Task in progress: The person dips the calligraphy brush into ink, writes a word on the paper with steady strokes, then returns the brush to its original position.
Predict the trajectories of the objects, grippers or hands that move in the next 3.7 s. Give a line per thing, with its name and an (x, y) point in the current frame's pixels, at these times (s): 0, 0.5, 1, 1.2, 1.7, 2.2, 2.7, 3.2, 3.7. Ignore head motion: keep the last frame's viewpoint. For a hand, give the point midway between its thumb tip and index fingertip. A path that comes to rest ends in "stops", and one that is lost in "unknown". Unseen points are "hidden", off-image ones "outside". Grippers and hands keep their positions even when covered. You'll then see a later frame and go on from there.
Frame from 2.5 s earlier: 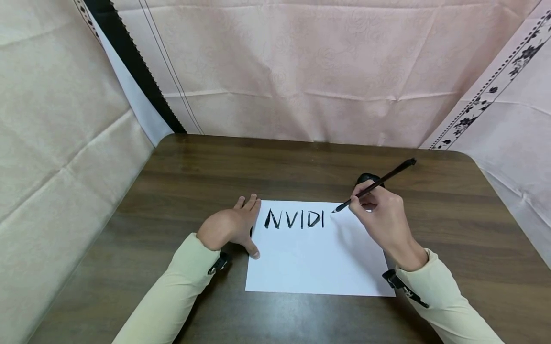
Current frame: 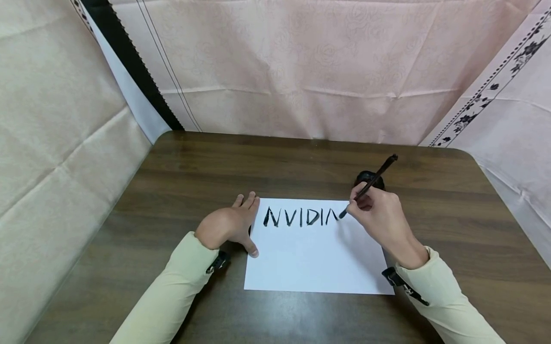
dark calligraphy brush: (368, 187) (371, 187) (367, 189) (369, 187) (383, 179) (432, 149) (407, 165) (396, 182) (391, 183)
right hand: (351, 201) (352, 199) (349, 199) (350, 198) (360, 187) (401, 156) (401, 164) (392, 178) (390, 176)

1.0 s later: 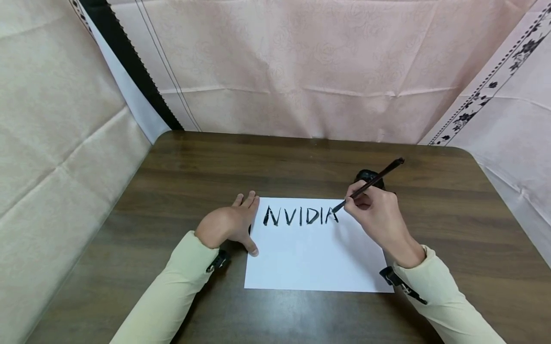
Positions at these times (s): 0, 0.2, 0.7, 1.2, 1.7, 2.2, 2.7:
dark calligraphy brush: (366, 187) (368, 186) (382, 177) (431, 147) (406, 164) (395, 181) (390, 182)
right hand: (348, 198) (349, 197) (360, 186) (400, 154) (400, 162) (391, 177) (389, 175)

